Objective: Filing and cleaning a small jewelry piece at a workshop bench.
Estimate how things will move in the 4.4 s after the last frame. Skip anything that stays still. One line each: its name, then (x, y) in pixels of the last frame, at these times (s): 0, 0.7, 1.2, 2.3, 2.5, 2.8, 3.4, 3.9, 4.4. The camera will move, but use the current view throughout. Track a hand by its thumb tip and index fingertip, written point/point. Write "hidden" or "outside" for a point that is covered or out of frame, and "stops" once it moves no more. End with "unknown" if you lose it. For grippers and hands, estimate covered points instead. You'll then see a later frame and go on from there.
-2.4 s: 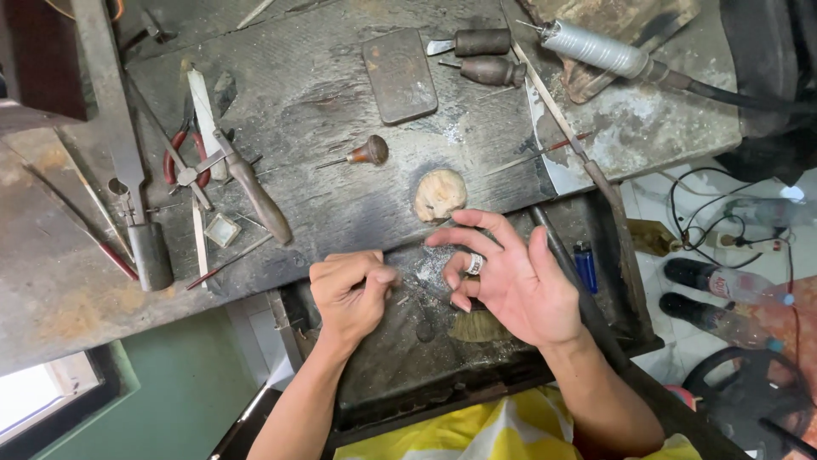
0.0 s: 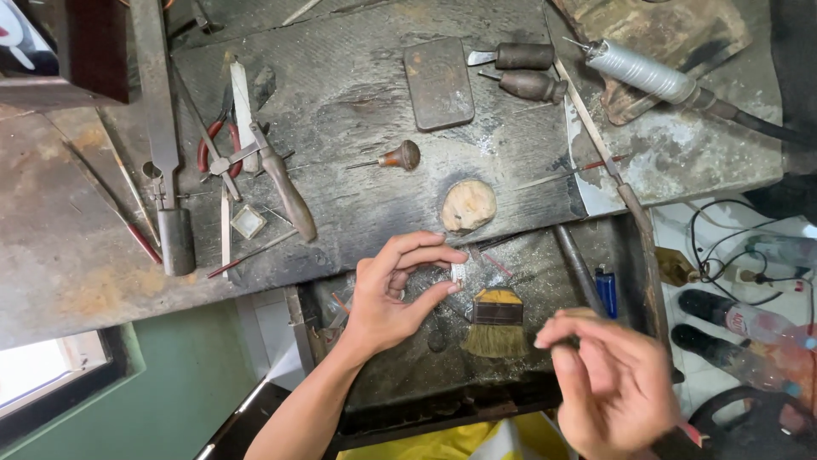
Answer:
small silver ring: (458, 272) (458, 279) (449, 283) (434, 260) (431, 255) (436, 257) (463, 175) (445, 147) (449, 150)
short thin dark metal pick tool: hidden hidden hidden (468, 108) (462, 100) (465, 100) (533, 162) stops
left hand: (459, 285)/(440, 240) (460, 294)/(442, 246) (463, 291)/(453, 270) (447, 275)/(430, 262) (444, 270)/(431, 257) (450, 274)/(429, 264) (466, 186)/(458, 171) (449, 155)/(439, 144) (456, 158)/(446, 147)
right hand: (571, 358)/(596, 338) (522, 343)/(544, 357) (581, 234)/(585, 213) (507, 128)/(476, 111) (495, 121)/(463, 101) (490, 120)/(468, 103) (536, 180)/(512, 170) stops

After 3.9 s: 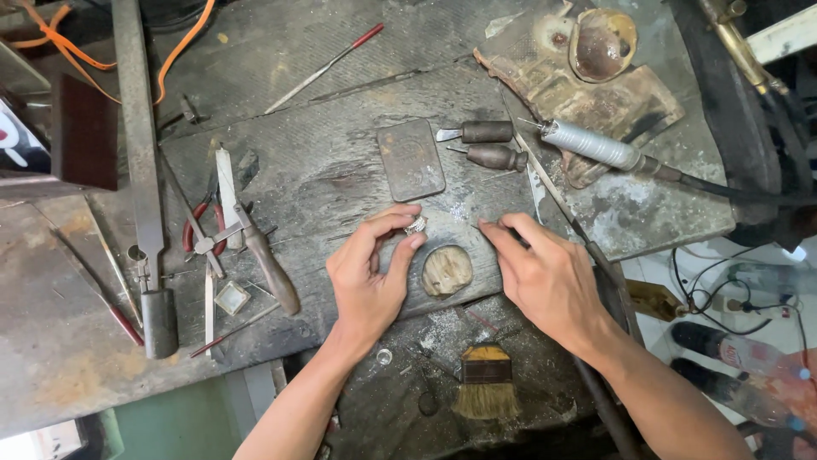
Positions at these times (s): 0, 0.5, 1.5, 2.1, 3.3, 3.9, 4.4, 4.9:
small silver ring: (416, 225) (420, 228) (460, 244) (463, 252) (459, 253) (456, 254) (454, 254) (432, 234)
short thin dark metal pick tool: (506, 230) (506, 229) (503, 230) (489, 256) hidden hidden (483, 245) (486, 222)
left hand: (420, 232)/(410, 222) (426, 235)/(416, 225) (464, 256)/(461, 243) (462, 255)/(469, 248) (466, 261)/(466, 257) (462, 257)/(462, 253) (457, 260)/(460, 250) (435, 240)/(435, 227)
right hand: (504, 243)/(485, 237) (508, 244)/(490, 238) (500, 240)/(488, 237) (503, 258)/(487, 254) (496, 260)/(474, 253) (490, 260)/(466, 258) (503, 249)/(477, 239) (491, 232)/(476, 227)

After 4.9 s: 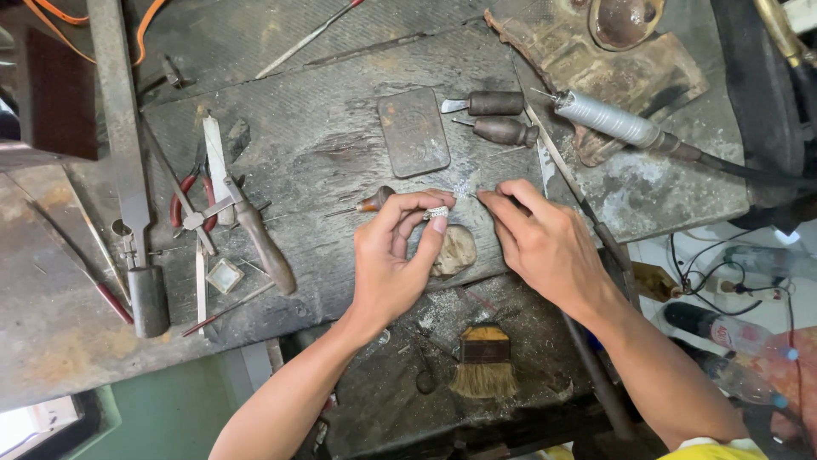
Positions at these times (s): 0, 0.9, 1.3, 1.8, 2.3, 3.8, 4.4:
small silver ring: (438, 212) (428, 210) (431, 210) (434, 209) (436, 211) (465, 231) (466, 232)
short thin dark metal pick tool: (494, 199) (485, 200) (496, 191) (507, 182) (511, 207) (508, 205) (488, 236)
left hand: (441, 219)/(442, 205) (434, 216)/(433, 201) (436, 215)/(434, 199) (437, 216)/(437, 198) (440, 218)/(440, 201) (468, 238)/(475, 225) (471, 241)/(473, 228)
right hand: (499, 210)/(483, 204) (470, 199)/(467, 200) (483, 186)/(479, 187) (495, 180)/(487, 174) (521, 218)/(504, 209) (524, 211)/(508, 206) (509, 240)/(487, 231)

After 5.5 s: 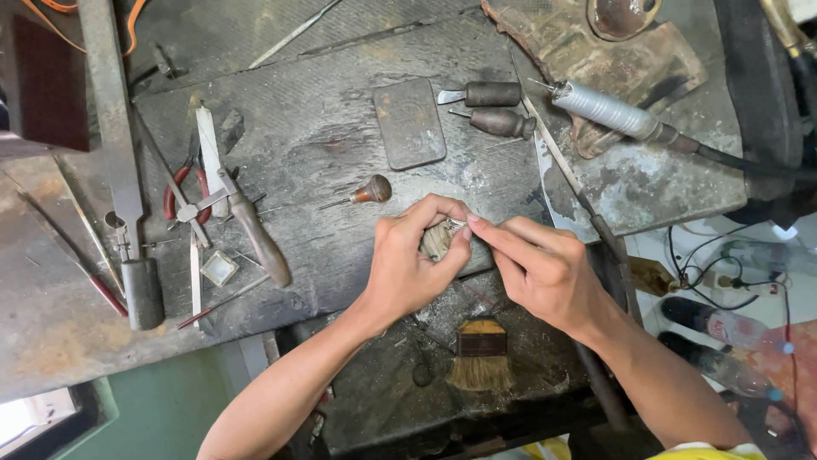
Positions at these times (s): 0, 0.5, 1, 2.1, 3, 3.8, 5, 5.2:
right hand: (497, 234)/(470, 229) (495, 182)/(472, 172) (503, 182)/(480, 166) (507, 208)/(494, 205) (507, 205)/(496, 206) (512, 211)/(503, 210) (498, 236)/(471, 227) (498, 235)/(470, 228)

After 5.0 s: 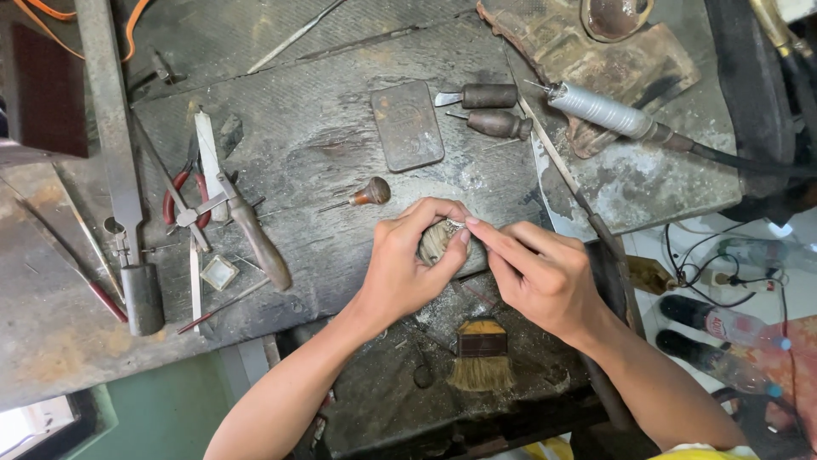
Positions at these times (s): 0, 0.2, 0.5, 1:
right hand: (496, 235)/(469, 226) (496, 234)/(469, 227) (494, 235)/(466, 231) (490, 218)/(472, 217)

